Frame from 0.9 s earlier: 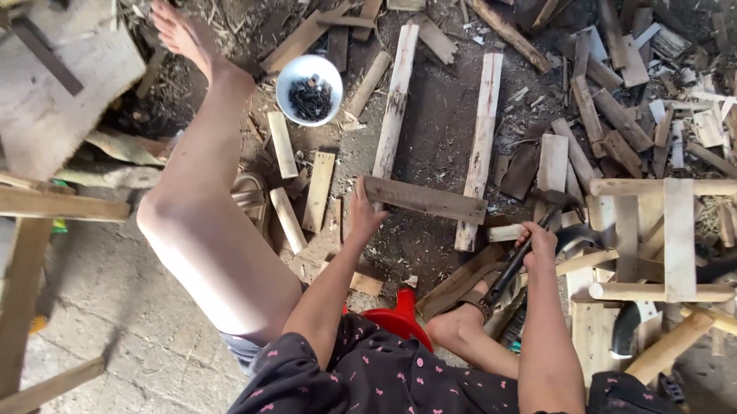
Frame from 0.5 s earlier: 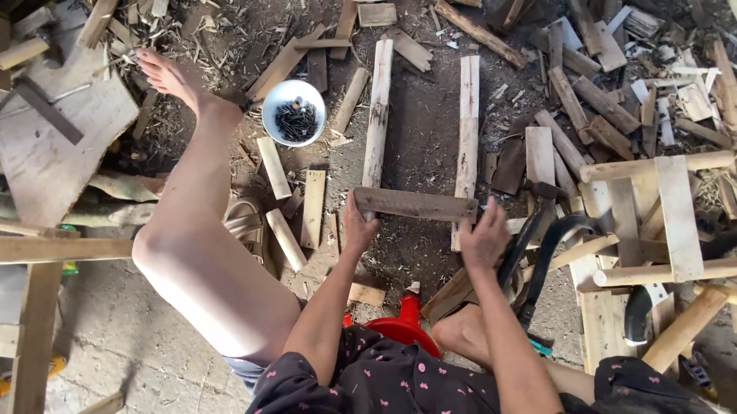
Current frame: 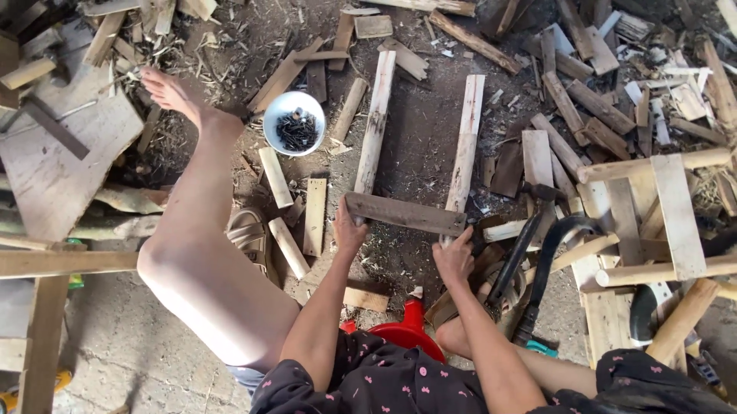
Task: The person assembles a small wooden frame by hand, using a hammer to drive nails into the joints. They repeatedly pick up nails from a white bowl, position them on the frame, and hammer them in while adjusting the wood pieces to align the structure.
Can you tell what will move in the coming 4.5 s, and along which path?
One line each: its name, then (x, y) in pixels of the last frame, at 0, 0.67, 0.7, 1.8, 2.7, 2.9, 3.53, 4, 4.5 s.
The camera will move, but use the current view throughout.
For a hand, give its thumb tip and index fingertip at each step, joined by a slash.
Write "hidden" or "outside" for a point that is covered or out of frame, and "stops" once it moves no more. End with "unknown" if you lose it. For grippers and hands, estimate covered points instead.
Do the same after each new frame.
wooden frame with wide pale crossbar: (678, 215) (678, 215) (678, 215) (669, 196) (423, 175) stops
left hand: (367, 226)/(347, 195) (376, 226)/(352, 194) (377, 226)/(352, 194) (358, 202)/(343, 198) (375, 224)/(355, 204) stops
right hand: (435, 246)/(468, 227) (446, 241)/(470, 227) (446, 242)/(470, 227) (599, 249)/(609, 260) (443, 247)/(467, 237) (441, 248)/(466, 239) (442, 249)/(464, 238) (442, 252)/(463, 238) (481, 212)/(497, 209)

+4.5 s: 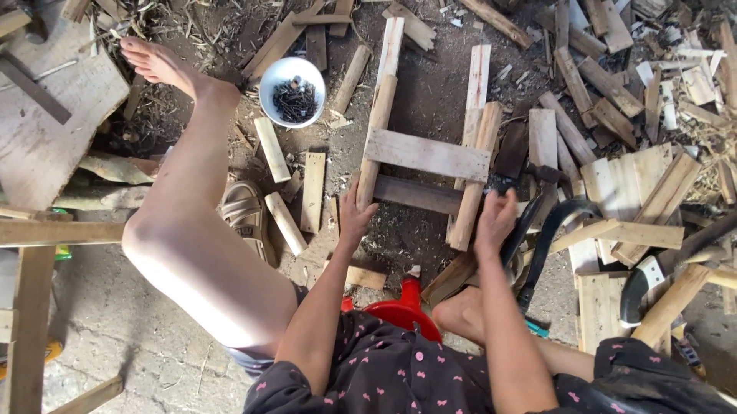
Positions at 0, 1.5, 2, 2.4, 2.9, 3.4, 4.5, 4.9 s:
wooden frame with wide pale crossbar: (427, 155) (417, 166) (428, 157) (433, 156) (438, 156) stops
left hand: (384, 205)/(360, 179) (486, 147)/(470, 133) (430, 107)/(407, 90) (390, 120)/(379, 108) (386, 121)/(377, 112) (383, 124)/(372, 113) (391, 200)/(369, 182) (391, 205)/(364, 183)
right hand: (492, 192)/(508, 190) (466, 96)/(494, 86) (485, 103)/(506, 105) (476, 140)/(495, 132) (479, 105)/(510, 68) (479, 106)/(496, 63) (482, 191)/(497, 187) (471, 208)/(489, 210)

